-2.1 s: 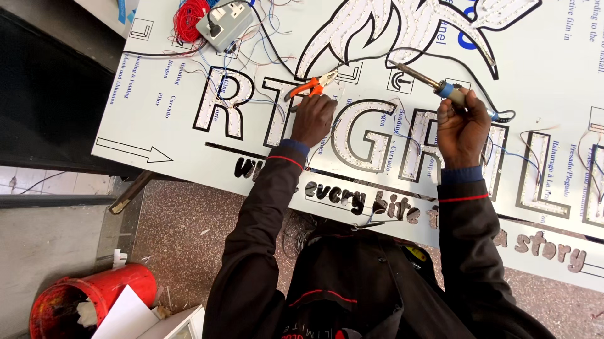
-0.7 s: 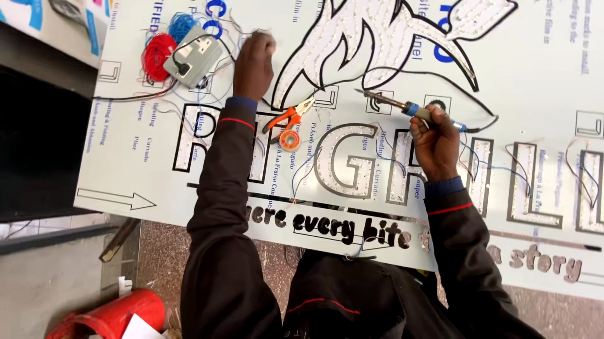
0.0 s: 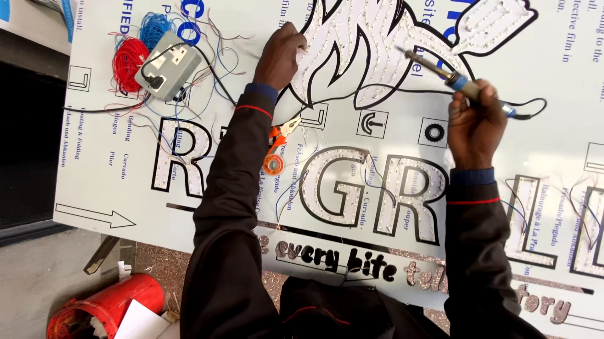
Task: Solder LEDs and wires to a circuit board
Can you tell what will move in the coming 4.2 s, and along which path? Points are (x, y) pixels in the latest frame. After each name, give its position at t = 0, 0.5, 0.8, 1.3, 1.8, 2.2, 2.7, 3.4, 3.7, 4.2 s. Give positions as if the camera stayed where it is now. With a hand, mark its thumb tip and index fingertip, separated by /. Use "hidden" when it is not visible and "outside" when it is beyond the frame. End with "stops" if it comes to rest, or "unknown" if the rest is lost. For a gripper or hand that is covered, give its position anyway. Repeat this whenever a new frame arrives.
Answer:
blue-handled soldering iron: (459, 82) (412, 43) (377, 29) (366, 41) stops
left hand: (283, 54)/(301, 51) (299, 48)/(303, 45) (304, 49)/(308, 41) (303, 48)/(308, 45) stops
right hand: (483, 90)/(484, 91) (433, 44)/(429, 41) (393, 28)/(391, 26) (379, 43)/(378, 42) (374, 43)/(373, 43) (379, 43)/(377, 42) stops

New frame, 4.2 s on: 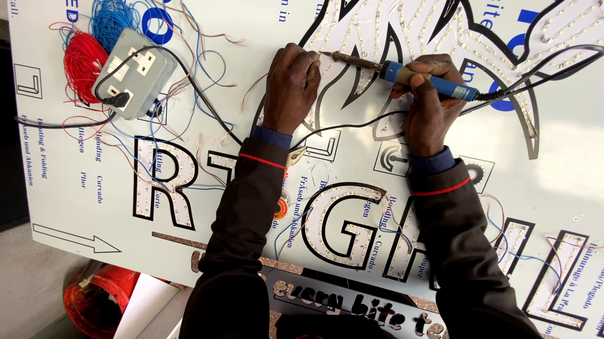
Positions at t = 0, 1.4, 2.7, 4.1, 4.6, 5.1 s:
blue-handled soldering iron: (394, 72) (408, 65) (384, 81) (405, 43) (395, 51) (395, 50)
short red wire: (250, 89) hidden hidden (265, 45) stops
left hand: (312, 64)/(317, 61) (316, 82)/(315, 70) (215, 71)/(221, 68) (303, 64)/(307, 63) (307, 65)/(310, 66) (307, 65)/(312, 65)
right hand: (417, 74)/(415, 72) (435, 67)/(430, 65) (412, 83)/(411, 82) (434, 34)/(431, 35) (418, 40)/(414, 44) (420, 39)/(414, 44)

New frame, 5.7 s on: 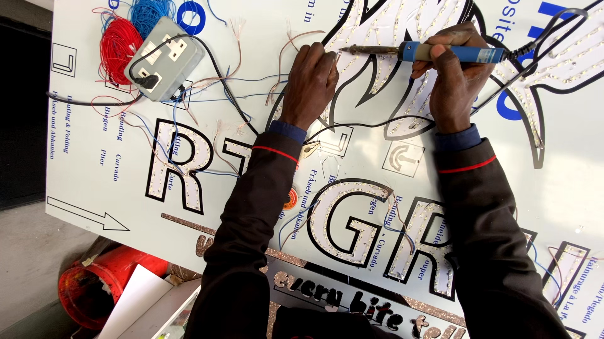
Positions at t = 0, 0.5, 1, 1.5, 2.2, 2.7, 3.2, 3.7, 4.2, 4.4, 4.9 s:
blue-handled soldering iron: (412, 52) (414, 50) (420, 45) (426, 43) (435, 37) (436, 48) (494, 80) (574, 95) (591, 56) (592, 34) (544, 32)
short red wire: (293, 39) (293, 39) (293, 39) (293, 39) (293, 39) (229, 71) (267, 41) (328, 69) (402, 103) (435, 119) (433, 75)
left hand: (327, 63)/(331, 65) (326, 66)/(331, 67) (322, 68)/(330, 68) (323, 69)/(333, 64) (304, 86)/(312, 59) (213, 91)/(218, 89) (255, 43)/(259, 42) (383, 12)/(396, 15) (392, 84)/(398, 105) (416, 108)/(420, 115) (401, 50)/(409, 52)
right hand: (437, 43)/(433, 45) (438, 41)/(434, 46) (448, 37)/(446, 39) (456, 36)/(450, 38) (465, 32)/(460, 33) (475, 45)/(470, 52) (543, 87)/(534, 89) outside/(603, 107) outside outside (588, 29)/(579, 30)

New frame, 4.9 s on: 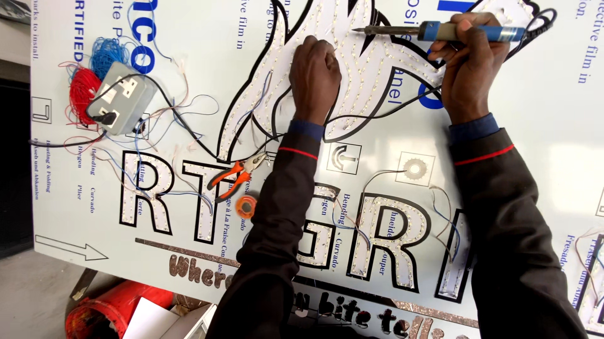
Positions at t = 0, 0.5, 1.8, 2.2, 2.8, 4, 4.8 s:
blue-handled soldering iron: (431, 31) (417, 7) (443, 2) outside (407, 8) stops
short red wire: (340, 81) (334, 45) hidden hidden hidden (336, 47) (335, 47)
left hand: (323, 63)/(329, 64) (324, 55)/(327, 52) (317, 54)/(316, 47) (342, 60)/(319, 45) (339, 56)/(309, 41) (340, 55)/(311, 38) (341, 55)/(309, 35)
right hand: (464, 23)/(458, 25) outside outside outside outside outside outside

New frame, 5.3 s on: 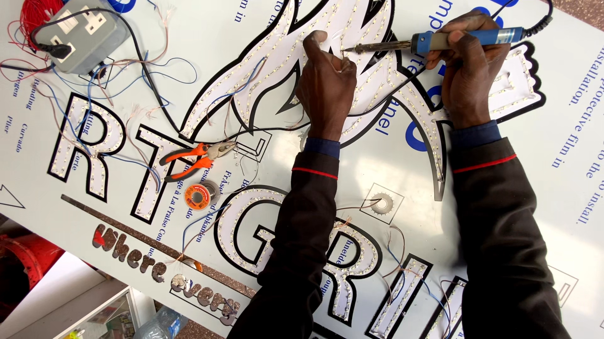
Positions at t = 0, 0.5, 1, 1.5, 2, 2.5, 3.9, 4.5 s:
blue-handled soldering iron: (425, 42) (429, 39) (441, 32) (449, 28) (449, 27) (447, 28) (425, 42) (424, 44)
left hand: (344, 65)/(323, 39) (343, 69)/(346, 61) (343, 71)/(346, 65) (347, 63)/(344, 59) (333, 61)/(326, 59) (338, 63)/(337, 62) (342, 60)/(340, 60) (342, 62)/(342, 64)
right hand: (454, 30)/(447, 31) (461, 26)/(455, 29) (474, 21)/(468, 21) (485, 18)/(473, 19) (487, 19)/(474, 22) (482, 19)/(470, 23) (454, 29)/(447, 29) (450, 32)/(443, 33)

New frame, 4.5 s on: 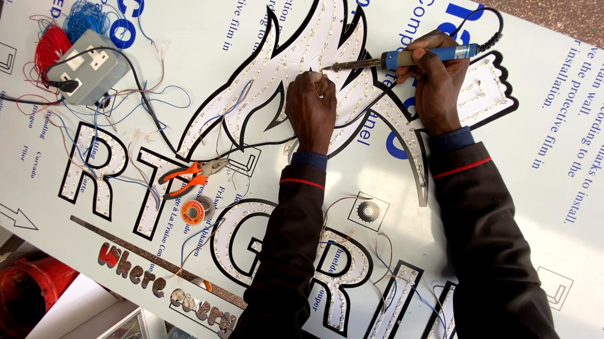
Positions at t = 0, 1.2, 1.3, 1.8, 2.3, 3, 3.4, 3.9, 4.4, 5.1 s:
blue-handled soldering iron: (394, 59) (403, 55) (403, 55) (404, 54) (405, 53) (416, 33) (260, 99) (184, 123) (246, 119) (435, 101)
left hand: (323, 80)/(322, 82) (325, 80)/(321, 82) (325, 79)/(321, 81) (325, 81)/(322, 82) (325, 82)/(323, 82) (327, 94)/(318, 87) (154, 137)/(154, 131) (98, 145)/(92, 136) (130, 166)/(143, 148) (288, 76)/(292, 76)
right hand: (416, 48)/(411, 49) (427, 46)/(423, 48) (428, 45)/(424, 47) (429, 44)/(425, 46) (434, 43)/(429, 46) (454, 40)/(448, 35) (285, 105)/(283, 103) (203, 124)/(200, 118) (269, 128)/(267, 121) (466, 110)/(459, 106)

